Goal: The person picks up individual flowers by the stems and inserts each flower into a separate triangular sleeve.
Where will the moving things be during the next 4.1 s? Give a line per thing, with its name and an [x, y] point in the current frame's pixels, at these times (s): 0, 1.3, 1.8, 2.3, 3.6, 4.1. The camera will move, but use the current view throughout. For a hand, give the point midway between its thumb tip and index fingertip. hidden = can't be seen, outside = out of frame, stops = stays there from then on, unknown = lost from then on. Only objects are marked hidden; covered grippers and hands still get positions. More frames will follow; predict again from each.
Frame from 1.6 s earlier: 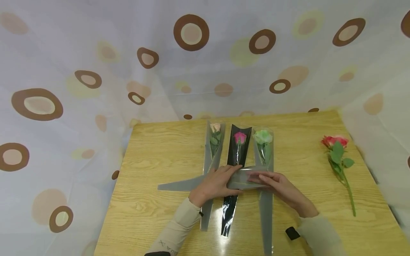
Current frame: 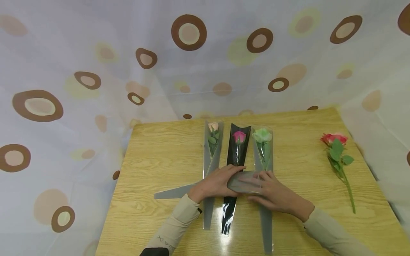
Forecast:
right hand: [247, 189] [260, 185] [259, 188] [261, 187] [267, 180] [269, 175]

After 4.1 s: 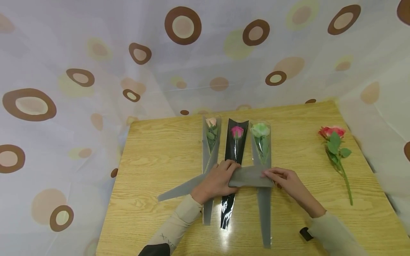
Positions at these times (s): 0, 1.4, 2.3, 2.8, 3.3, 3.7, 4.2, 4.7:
left hand: [243, 175] [246, 173] [245, 176] [248, 178] [254, 180] [255, 179] [254, 176] [252, 174]
right hand: [267, 171] [267, 169] [256, 169] [257, 169] [257, 169] [260, 170] [270, 169] [325, 157]

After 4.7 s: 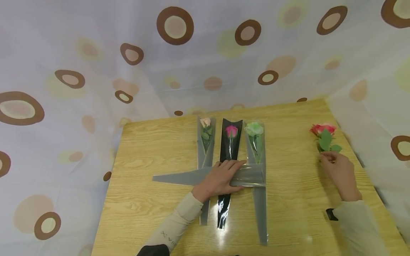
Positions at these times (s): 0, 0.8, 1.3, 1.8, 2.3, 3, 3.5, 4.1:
red-pink rose with leafy stem: [329, 153] [328, 151] [312, 147] [292, 141] [282, 146] [275, 154] [267, 157] [266, 158]
left hand: [248, 173] [241, 168] stops
right hand: [317, 154] [330, 155] unknown

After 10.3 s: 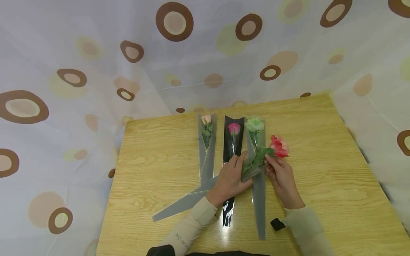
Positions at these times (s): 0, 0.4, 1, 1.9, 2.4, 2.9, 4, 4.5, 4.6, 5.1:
red-pink rose with leafy stem: [252, 164] [253, 165] [252, 163] [248, 166] [246, 168] [246, 169] [245, 170] stops
left hand: [252, 163] [252, 162] [253, 163] [252, 162] [252, 162] [254, 162] [243, 151] stops
right hand: [269, 156] [270, 157] [267, 155] [262, 159] [260, 161] [260, 161] [260, 162] [260, 162] [262, 163] [275, 154]

